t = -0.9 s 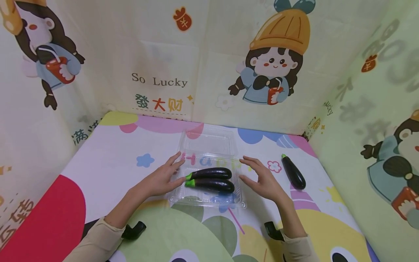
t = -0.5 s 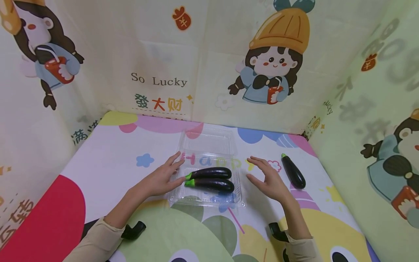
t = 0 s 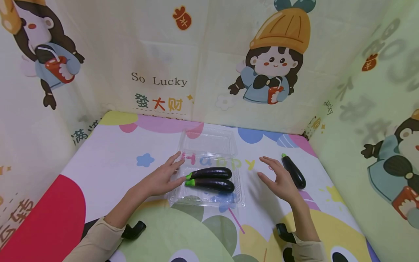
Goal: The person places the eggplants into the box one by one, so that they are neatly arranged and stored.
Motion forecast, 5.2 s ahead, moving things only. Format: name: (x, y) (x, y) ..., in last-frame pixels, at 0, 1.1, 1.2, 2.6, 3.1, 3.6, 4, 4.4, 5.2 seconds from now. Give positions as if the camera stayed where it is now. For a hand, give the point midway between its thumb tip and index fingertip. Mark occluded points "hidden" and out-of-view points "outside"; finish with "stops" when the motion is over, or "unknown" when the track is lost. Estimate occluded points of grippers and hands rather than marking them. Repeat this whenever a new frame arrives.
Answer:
right hand: (260, 168) (274, 167) (275, 167) (290, 167) (293, 167) (293, 169) (294, 172) (294, 173) (292, 168)

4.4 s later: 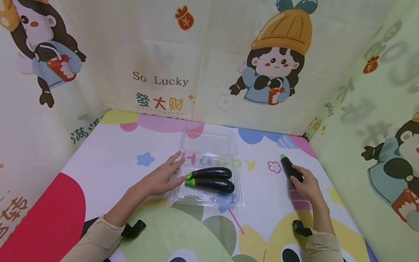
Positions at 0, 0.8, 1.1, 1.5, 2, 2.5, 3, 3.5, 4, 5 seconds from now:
dark purple eggplant with green stem: (293, 171) (290, 168) (287, 166) (282, 162) (277, 160) (274, 159) (267, 158) (260, 160) (254, 161) (237, 167)
right hand: (295, 174) (292, 169) (289, 168) (284, 165) (279, 164) (275, 163) (269, 163) (262, 165) (257, 167) (240, 174)

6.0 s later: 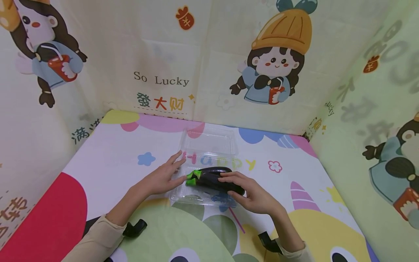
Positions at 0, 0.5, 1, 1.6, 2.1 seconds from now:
dark purple eggplant with green stem: (219, 183) (214, 189) (212, 192) (211, 194) hidden
right hand: (224, 189) (219, 195) stops

